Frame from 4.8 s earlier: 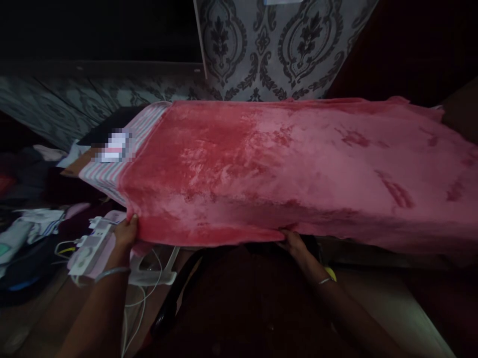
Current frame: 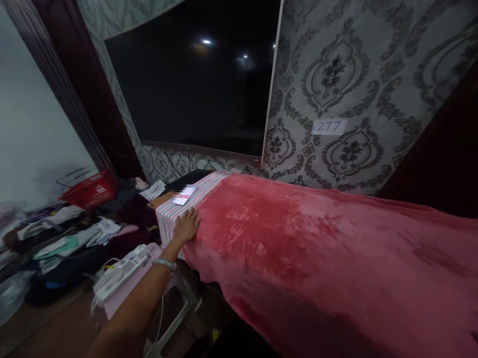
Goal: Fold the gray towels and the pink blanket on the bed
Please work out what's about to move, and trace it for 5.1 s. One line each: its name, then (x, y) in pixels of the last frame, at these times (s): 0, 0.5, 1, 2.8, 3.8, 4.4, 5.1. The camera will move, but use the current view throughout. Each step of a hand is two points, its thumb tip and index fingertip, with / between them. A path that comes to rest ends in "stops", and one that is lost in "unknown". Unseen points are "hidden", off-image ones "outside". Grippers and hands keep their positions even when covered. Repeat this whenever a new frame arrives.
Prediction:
pink fleece blanket: (329, 254) (350, 275) (341, 260) (357, 263) (358, 270) (357, 275) (356, 276)
left hand: (197, 218)/(197, 210) (191, 212)/(192, 209) (196, 204)/(193, 208) (202, 189)/(197, 195) (196, 199)/(192, 192) (190, 192)/(189, 189) (188, 184)/(189, 182)

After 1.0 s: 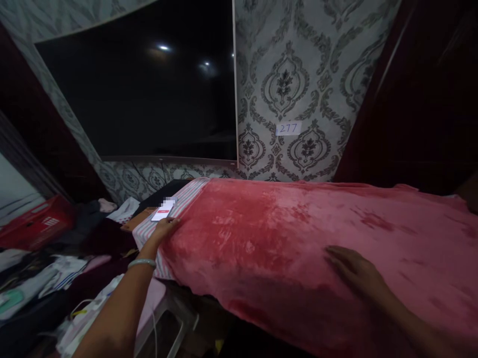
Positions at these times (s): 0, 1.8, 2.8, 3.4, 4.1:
pink fleece blanket: (317, 244) (329, 243) (330, 248) (330, 253) (329, 254)
left hand: (180, 220)/(178, 224) (185, 203)/(180, 210) (180, 214)/(175, 208) (172, 208)/(170, 205) (170, 201)/(170, 198)
right hand: (333, 258)/(327, 252) (305, 232)/(305, 236) (307, 233)/(308, 237) (298, 243)/(296, 237) (312, 230)/(310, 234)

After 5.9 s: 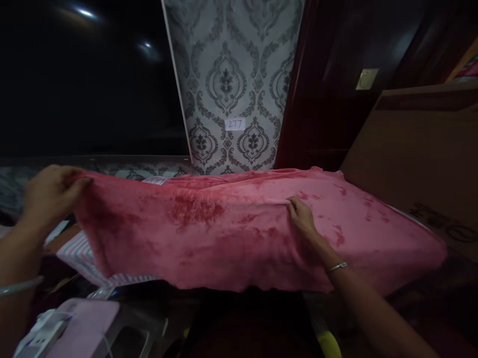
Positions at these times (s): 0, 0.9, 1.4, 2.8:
pink fleece blanket: (261, 229) (280, 185) (260, 194) (246, 210)
left hand: (89, 179)/(87, 179) (33, 64)/(33, 62) (76, 98)/(71, 97) (160, 200)/(158, 201)
right hand: (288, 205)/(283, 204) (387, 99)/(380, 98) (324, 108)/(325, 110) unknown

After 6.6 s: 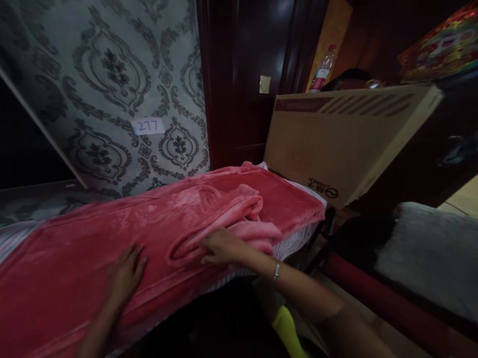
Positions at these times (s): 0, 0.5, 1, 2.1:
pink fleece blanket: (164, 239) (169, 233) (175, 235) (172, 242)
left hand: (143, 257)/(144, 249) (183, 239)/(183, 231) (176, 238)/(176, 242) (117, 232)/(116, 239)
right hand: (202, 261)/(201, 256) (269, 232)/(265, 230) (270, 190)/(267, 190) (257, 182)/(249, 181)

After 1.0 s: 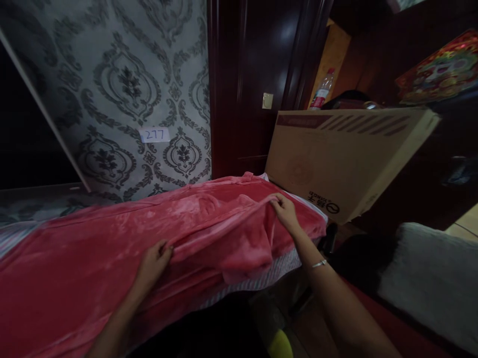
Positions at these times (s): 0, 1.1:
left hand: (172, 246)/(172, 250) (115, 237)/(114, 243)
right hand: (270, 202)/(266, 202) (256, 194)/(249, 192)

